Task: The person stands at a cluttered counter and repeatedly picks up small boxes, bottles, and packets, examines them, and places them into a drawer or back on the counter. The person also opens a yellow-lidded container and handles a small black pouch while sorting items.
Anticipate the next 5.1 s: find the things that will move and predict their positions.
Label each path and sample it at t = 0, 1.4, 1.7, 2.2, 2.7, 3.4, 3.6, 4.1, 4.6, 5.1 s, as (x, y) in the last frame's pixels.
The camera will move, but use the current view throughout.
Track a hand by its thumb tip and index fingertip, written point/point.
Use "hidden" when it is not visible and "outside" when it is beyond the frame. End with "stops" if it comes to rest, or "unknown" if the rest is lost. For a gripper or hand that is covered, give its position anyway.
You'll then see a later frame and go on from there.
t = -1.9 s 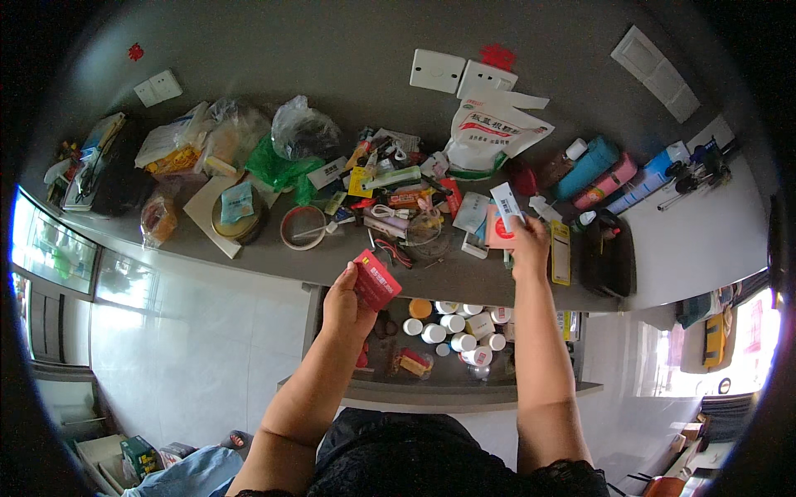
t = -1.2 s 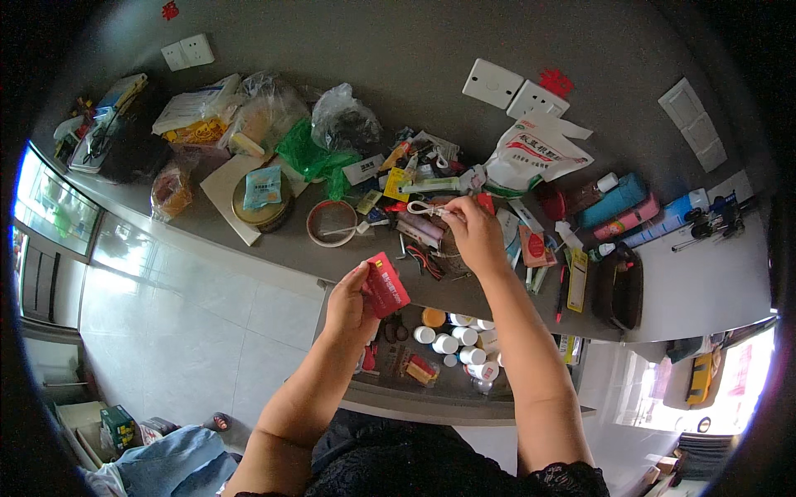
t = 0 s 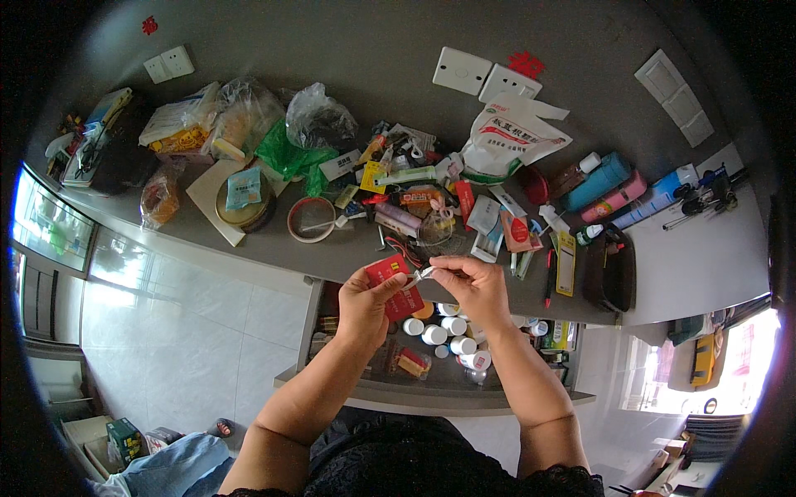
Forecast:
red card packet: (396, 287) (403, 305) (391, 302) (385, 300) (394, 299) (401, 303) (392, 303) (413, 319) (430, 343) (447, 375)
bundled white cable: (419, 276) (456, 276) (486, 274) stops
thin black wire coil: (438, 247) (438, 247) (438, 247) (437, 246) (519, 303) (519, 282) stops
small clear bag with brown contents: (437, 227) (437, 227) (437, 227) (437, 227) (437, 227) (437, 227) (436, 224) (456, 263) (464, 301) (509, 338)
left hand: (401, 274)/(394, 265) (395, 286)/(397, 283) (375, 283)/(384, 283) (365, 282)/(377, 279) (378, 281)/(389, 278) (382, 286)/(393, 284) (378, 284)/(387, 280) (427, 272)/(436, 271) (444, 300)/(453, 302) (475, 340)/(479, 337)
right hand: (437, 273)/(435, 262) (474, 269)/(474, 285) (501, 269)/(510, 280) (432, 247)/(449, 236) (511, 322)/(508, 307) (445, 230)/(459, 220) (443, 230)/(452, 229) (474, 265)/(482, 265) (480, 306)/(474, 290) (528, 327)/(530, 292)

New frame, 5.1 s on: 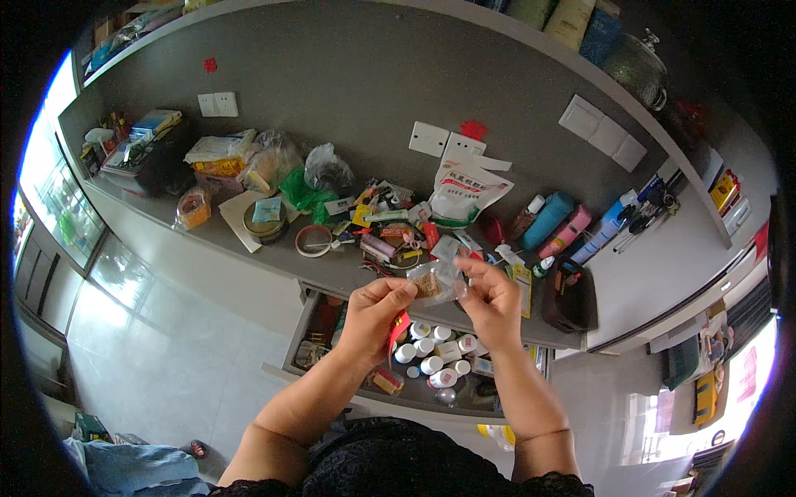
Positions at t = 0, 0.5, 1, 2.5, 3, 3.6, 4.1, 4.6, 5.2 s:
red card packet: (398, 331) (423, 348) (472, 378) (546, 441) (511, 428) (573, 414) hidden hidden hidden
small clear bag with brown contents: (433, 282) (457, 300) (514, 334) (574, 461) (526, 441) hidden hidden hidden hidden
small thin metal tool: hidden hidden hidden hidden hidden hidden hidden (424, 294) (405, 314)
left hand: (410, 284)/(416, 288) (439, 309)/(443, 310) (492, 342)/(495, 346) (554, 431)/(551, 433) (512, 418)/(512, 419) (560, 430)/(560, 431) (523, 401)/(524, 399) (378, 323)/(381, 324) (393, 313)/(400, 315)
right hand: (454, 288)/(456, 267) (462, 311)/(458, 306) (510, 345)/(506, 342) (581, 459)/(578, 459) (531, 441)/(528, 437) (569, 436)/(566, 433) (584, 394)/(578, 392) (430, 304)/(431, 298) (409, 304)/(406, 306)

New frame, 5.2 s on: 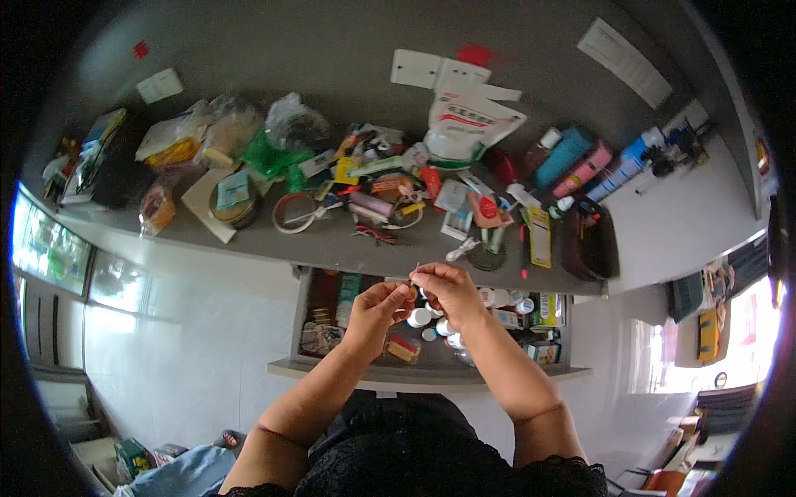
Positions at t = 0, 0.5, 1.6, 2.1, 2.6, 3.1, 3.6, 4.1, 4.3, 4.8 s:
small thin metal tool: (415, 287) (599, 224) hidden hidden hidden hidden hidden hidden hidden hidden
red and black scissors: (374, 234) (374, 234) (374, 234) (374, 234) (379, 236) (495, 215) (591, 211) (582, 206) hidden hidden
left hand: (401, 288)/(409, 287) (495, 291)/(491, 293) (338, 275)/(358, 274) (336, 260)/(362, 263) (350, 278)/(374, 281) (370, 266)/(384, 282) (401, 275)/(412, 289) (410, 275)/(421, 288) (404, 275)/(415, 288) (381, 271)/(393, 282)
right hand: (419, 276)/(414, 276) (605, 224)/(602, 226) (377, 276)/(376, 245) (343, 289)/(327, 257) (394, 246)/(402, 238) (509, 228)/(516, 224) (595, 215)/(602, 218) (576, 202)/(586, 206) (580, 184)/(585, 192) (380, 228)/(391, 224)

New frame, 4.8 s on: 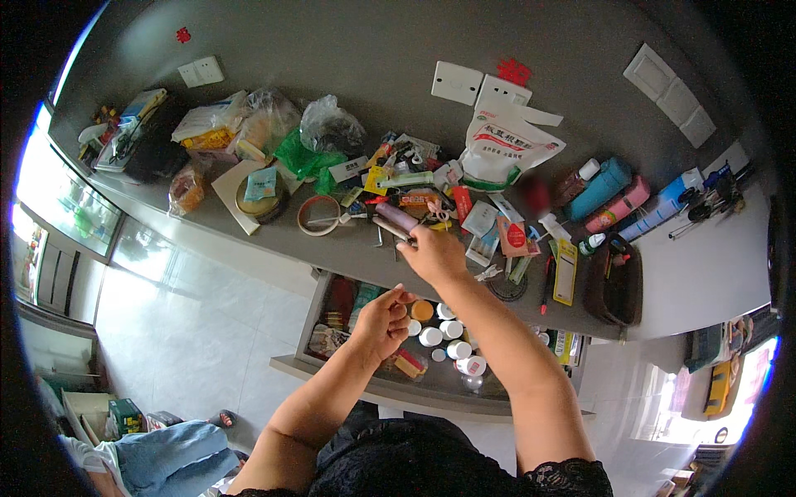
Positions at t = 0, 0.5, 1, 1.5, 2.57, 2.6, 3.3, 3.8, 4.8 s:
white lighter: (393, 229) (493, 229) (604, 262) (596, 261) (597, 251) (598, 251) (590, 247) (597, 244) (597, 237)
left hand: (397, 286)/(408, 299) (418, 278)/(423, 293) (519, 299)/(521, 315) (543, 302)/(545, 318) (585, 290)/(580, 264) stops
right hand: (404, 242)/(416, 240) (508, 229)/(513, 233) (612, 244)/(617, 254) (605, 256)/(607, 264) (592, 257)/(591, 253) (593, 257)/(592, 252) (583, 247)/(578, 255) (585, 256)/(579, 255) (594, 251)/(598, 248)

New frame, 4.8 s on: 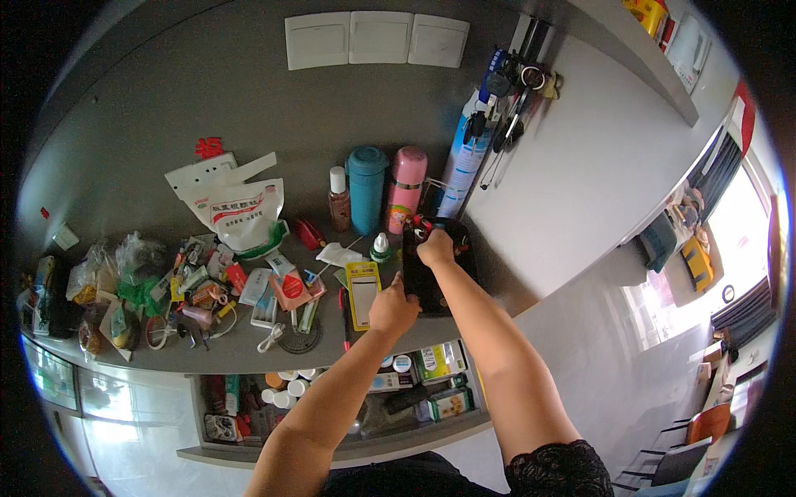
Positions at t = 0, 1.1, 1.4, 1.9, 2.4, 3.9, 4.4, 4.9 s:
left hand: (409, 296)/(396, 271) (423, 272)/(420, 247) (413, 253)/(414, 247) (413, 253)/(412, 253) (409, 244)/(407, 245) (406, 252)/(405, 250) (407, 254)/(407, 251) (428, 250)/(422, 248)
right hand: (423, 246)/(430, 240) (417, 238)/(436, 232) (417, 238)/(430, 240) (448, 236)/(447, 224) (464, 238)/(463, 232) (443, 222)/(445, 226) (446, 224)/(438, 218) (458, 224)/(466, 222)

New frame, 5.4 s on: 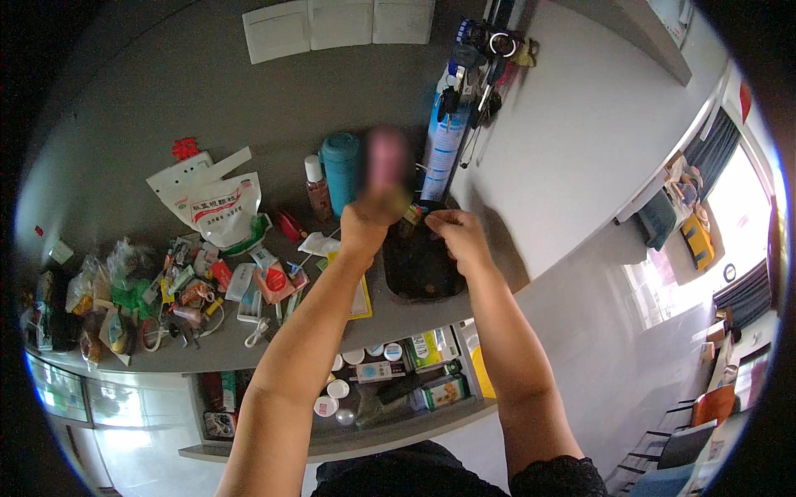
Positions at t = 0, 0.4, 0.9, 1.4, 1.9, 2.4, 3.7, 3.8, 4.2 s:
left hand: (396, 200)/(393, 199) (403, 229)/(388, 225) (397, 231)/(383, 220) (394, 228)/(377, 221) (411, 271)/(395, 271) (395, 300)/(387, 311) (177, 366)/(183, 362) (178, 367)/(185, 360) (195, 376)/(204, 368)
right hand: (431, 218)/(436, 217) (454, 228)/(456, 225) (446, 216)/(447, 217) (438, 212)/(438, 212) (435, 215)/(446, 212) (443, 209)/(452, 205) (186, 378)/(180, 369) (185, 383)/(180, 375) (196, 369)/(197, 360)

